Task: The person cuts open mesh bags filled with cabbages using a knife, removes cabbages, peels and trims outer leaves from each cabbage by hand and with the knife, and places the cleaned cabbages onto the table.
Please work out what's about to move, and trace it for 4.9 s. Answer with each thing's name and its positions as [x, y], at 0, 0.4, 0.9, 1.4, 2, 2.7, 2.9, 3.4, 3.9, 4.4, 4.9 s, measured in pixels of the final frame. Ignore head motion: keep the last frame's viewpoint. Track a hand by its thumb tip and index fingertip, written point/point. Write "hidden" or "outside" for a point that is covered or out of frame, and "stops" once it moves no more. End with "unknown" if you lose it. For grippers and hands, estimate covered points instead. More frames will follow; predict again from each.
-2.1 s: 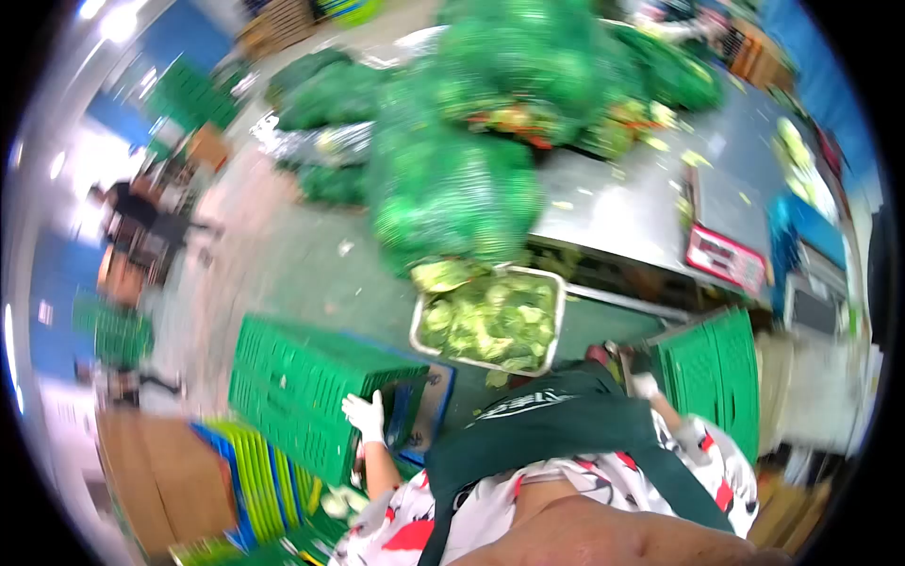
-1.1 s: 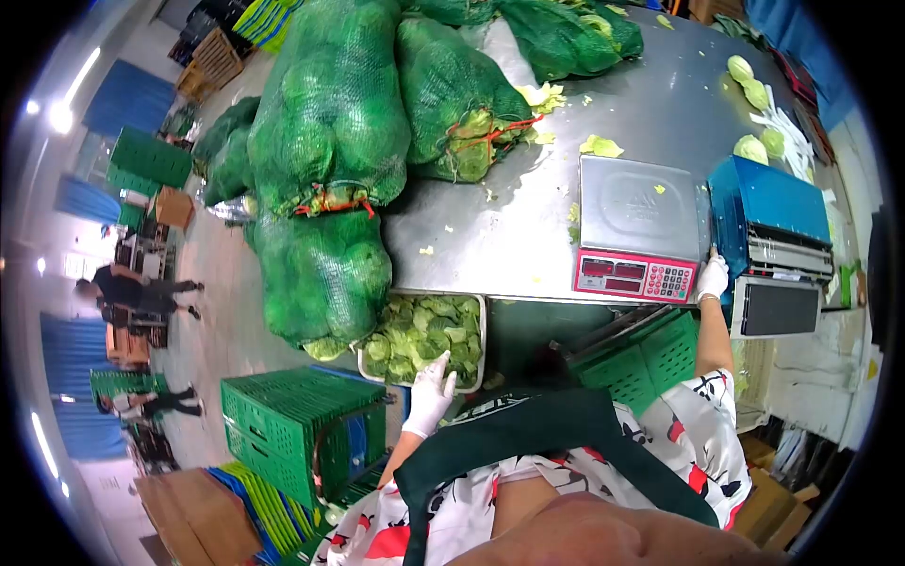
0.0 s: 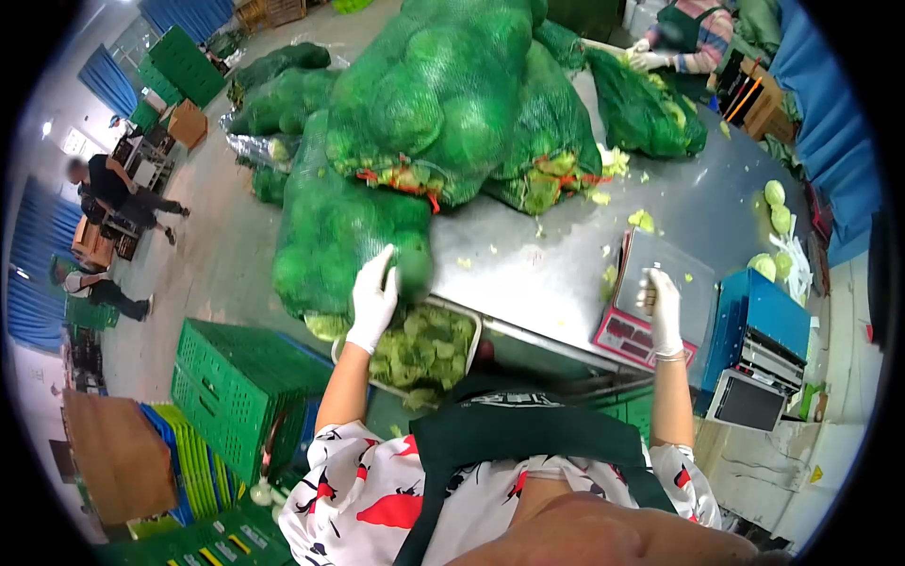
wooden-handled knife: [653, 280] [510, 108] [458, 5] [438, 17] [362, 92] [347, 135] [358, 103] [349, 145] [356, 162] [382, 213] [371, 200]
large green mesh bag of cabbages: [436, 92] [436, 92] [423, 80] [425, 80] [432, 75] [433, 82] [422, 78] [426, 83] [425, 83] [424, 89] [424, 96]
left hand: [394, 271]/[390, 248] [338, 134]/[316, 117] [343, 120]/[324, 109] [329, 126]/[326, 112] [326, 127]/[327, 115] [328, 128]/[327, 117] [317, 99]/[313, 71] [357, 83]/[366, 80] [337, 112]/[352, 107] [329, 118]/[340, 113] [322, 132]/[335, 127]
right hand: [654, 271]/[645, 275] [507, 80]/[499, 94] outside [438, 2]/[430, 13] [368, 87]/[364, 106] [360, 136]/[361, 154] [365, 95]/[364, 113] [348, 140]/[359, 153] [365, 171]/[373, 184] [392, 229]/[403, 239] [384, 209]/[392, 227]

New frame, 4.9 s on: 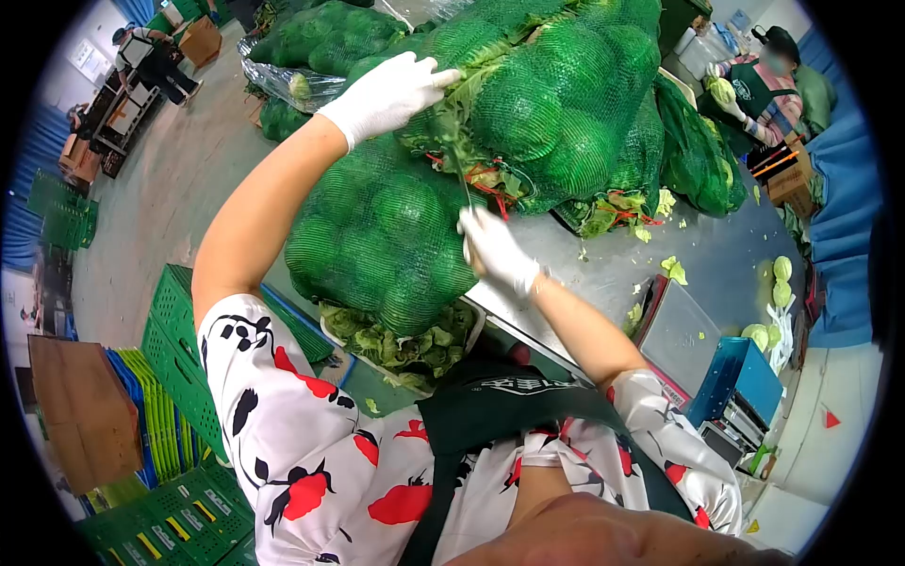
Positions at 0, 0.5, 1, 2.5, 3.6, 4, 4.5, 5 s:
wooden-handled knife: [468, 209] [470, 201] [492, 244] [703, 97] [656, 287] [633, 310] [585, 312] [591, 321]
large green mesh bag of cabbages: [537, 92] [525, 93] [523, 96] [577, 80] [533, 120] stops
cabbage: hidden hidden hidden [540, 187] [574, 294] [568, 299] [578, 290] [564, 305]
left hand: [414, 97]/[432, 95] [419, 147]/[416, 141] [317, 109]/[344, 90] [559, 209]/[505, 153] [565, 283]/[539, 241] [573, 310]/[550, 282] [571, 314]/[570, 267] [571, 309]/[546, 281]
right hand: [463, 213]/[464, 234] [471, 196]/[465, 221] [486, 254]/[489, 270] [690, 103]/[681, 109] [641, 281]/[638, 283] [626, 301]/[624, 303] [581, 322]/[581, 320] [593, 326]/[594, 328]

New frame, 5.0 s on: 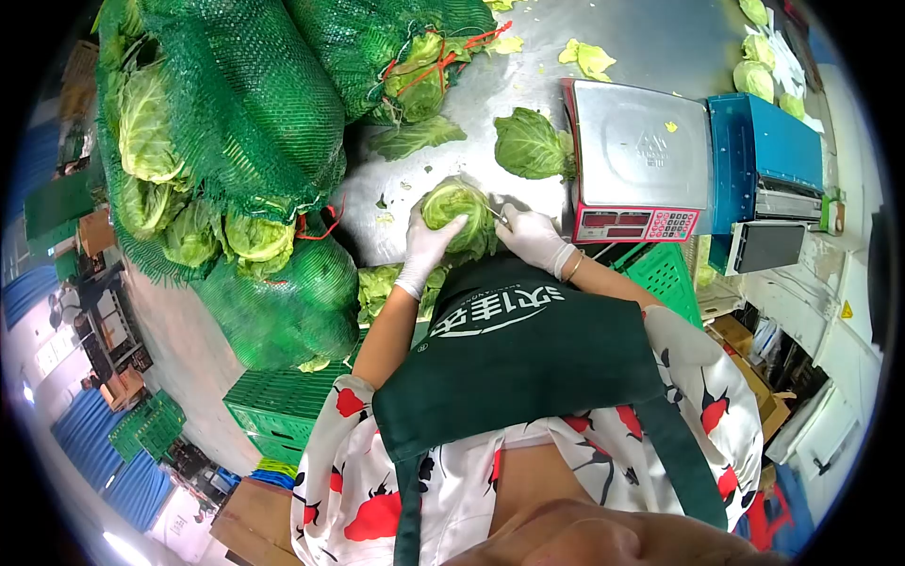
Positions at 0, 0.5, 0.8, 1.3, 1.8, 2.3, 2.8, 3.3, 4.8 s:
wooden-handled knife: [496, 215] [494, 210] [479, 210] [534, 138] [446, 183] [452, 176] [494, 156] [422, 201] [439, 200]
cabbage: [458, 215] [454, 213] [444, 228] [422, 219] [418, 210] [423, 203] [406, 217] [416, 206] [435, 206]
left hand: [463, 219]/[425, 202] [462, 221]/[426, 198] [436, 238]/[408, 218] [414, 226]/[401, 207] [425, 219]/[367, 205] [436, 223]/[390, 202] [429, 234]/[374, 224] [440, 219]/[385, 201] [464, 226]/[409, 198]
right hand: [499, 224]/[508, 217] [498, 215]/[499, 203] [484, 223]/[463, 185] [532, 158]/[534, 124] [449, 193]/[447, 187] [448, 172]/[445, 165] [487, 148]/[487, 154] [433, 207]/[432, 175] [446, 208]/[445, 177]

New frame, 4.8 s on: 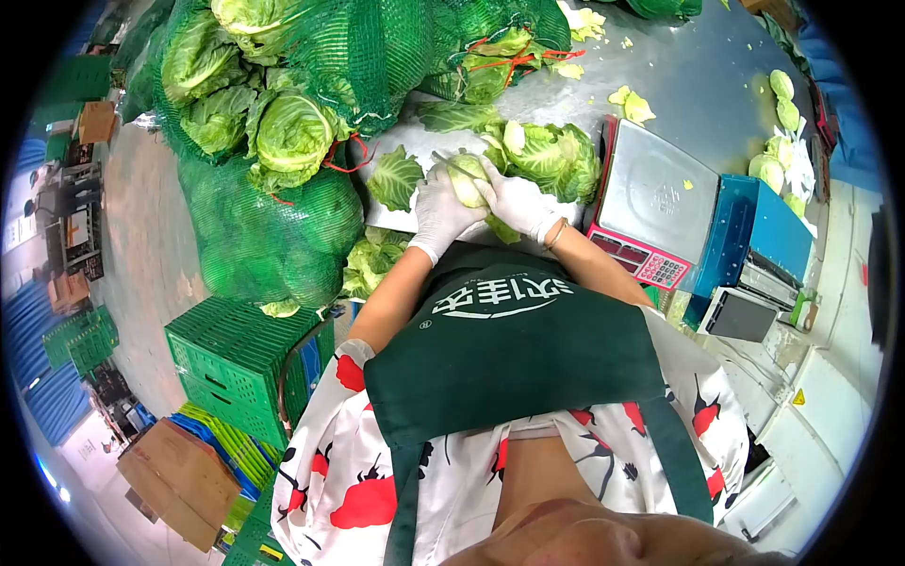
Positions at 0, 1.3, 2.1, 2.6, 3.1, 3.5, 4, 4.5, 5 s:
wooden-handled knife: [474, 177] [455, 178] [494, 164] [474, 184] [527, 140] [488, 171] [483, 166] [513, 162] [516, 138]
cabbage: [467, 181] [434, 222] [460, 190] [466, 181] [472, 184] [455, 189] [456, 193] [438, 199] [458, 172]
left hand: [486, 209]/[443, 167] [423, 217]/[420, 216] [468, 224]/[442, 162] [484, 206]/[443, 169] [491, 211]/[446, 173] [473, 217]/[422, 179] [474, 221]/[426, 178] [436, 204]/[425, 198] [467, 202]/[431, 147]
right hand: [480, 184]/[485, 159] [456, 204]/[458, 198] [482, 171]/[490, 166] [480, 191]/[495, 163] [529, 140]/[535, 140] [469, 182]/[495, 163] [471, 179]/[489, 188] [508, 171]/[510, 165] [511, 155]/[522, 143]

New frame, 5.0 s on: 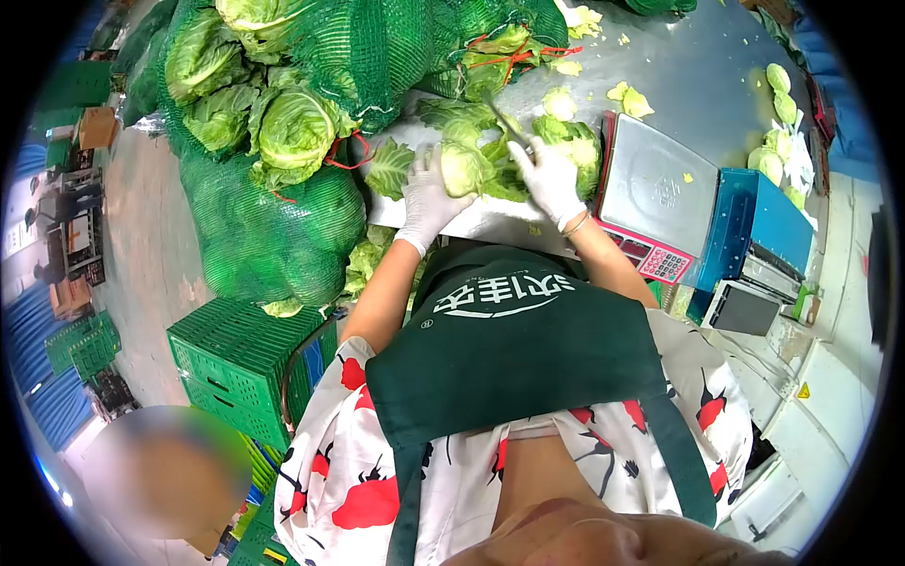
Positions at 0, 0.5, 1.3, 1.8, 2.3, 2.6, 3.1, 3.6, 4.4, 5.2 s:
wooden-handled knife: [516, 133] [457, 158] [528, 143] [499, 148] [494, 154] [488, 163] [557, 127] [467, 183] [519, 164] [502, 151]
cabbage: [460, 168] [454, 164] [458, 188] [460, 187] [459, 186] [458, 188] [430, 185] [455, 182] [468, 182] [454, 189]
left hand: [469, 198]/[433, 143] [478, 189]/[425, 148] [468, 220]/[426, 173] [467, 218]/[430, 168] [464, 217]/[428, 166] [473, 215]/[429, 167] [394, 176]/[424, 167] [421, 171]/[447, 161] [406, 207]/[462, 159] [422, 182]/[447, 152]
right hand: [512, 150]/[523, 138] [461, 166]/[470, 145] [519, 152]/[533, 132] [497, 151]/[495, 145] [488, 161]/[490, 149] [474, 171]/[485, 171] [539, 141]/[547, 148] [473, 201]/[482, 154] [514, 164]/[495, 166] [483, 189]/[487, 169]

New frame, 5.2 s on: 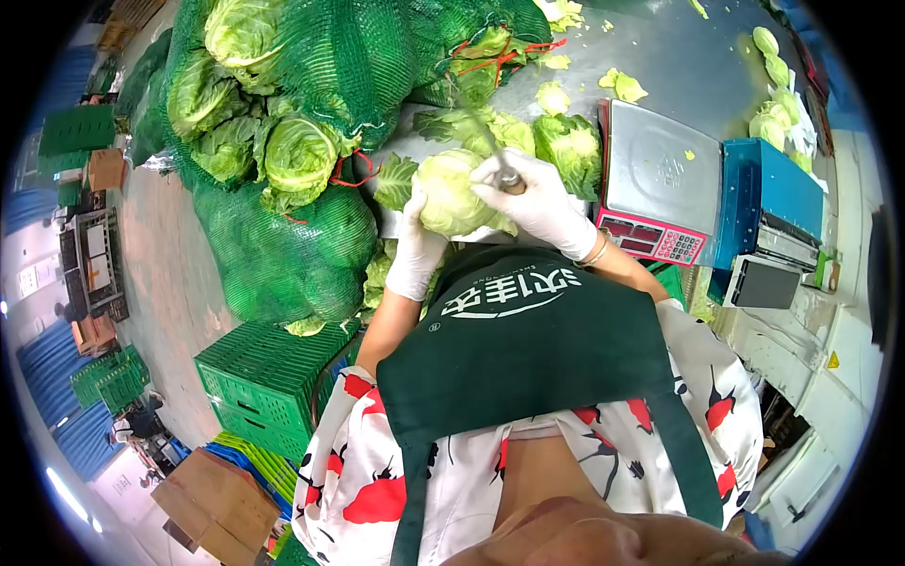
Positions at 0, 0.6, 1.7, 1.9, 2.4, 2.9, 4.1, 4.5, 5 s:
wooden-handled knife: [493, 150] [469, 167] [539, 134] [527, 145] [687, 90] [710, 100] [583, 173] [687, 138] hidden
cabbage: [452, 192] [429, 192] [457, 193] [498, 173] [669, 60] [740, 108] [758, 76] stops
cabbage: [301, 157] [301, 157] [301, 157] [301, 157] [301, 157] [289, 154] [393, 206] [419, 171] [423, 172]
left hand: [420, 189]/[443, 159] [377, 190]/[423, 159] [414, 187]/[437, 167] [451, 180]/[459, 156] [483, 162]/[482, 141] [335, 165]/[288, 148] [410, 250]/[382, 201] [434, 178]/[381, 151] [433, 178]/[377, 149]
right hand: [480, 190]/[481, 169] [490, 188]/[483, 154] [510, 160]/[525, 119] [515, 170]/[501, 166] [702, 67]/[683, 53] [726, 92]/[711, 83] [571, 182]/[562, 191] [682, 132]/[676, 134] [794, 136]/[792, 143]

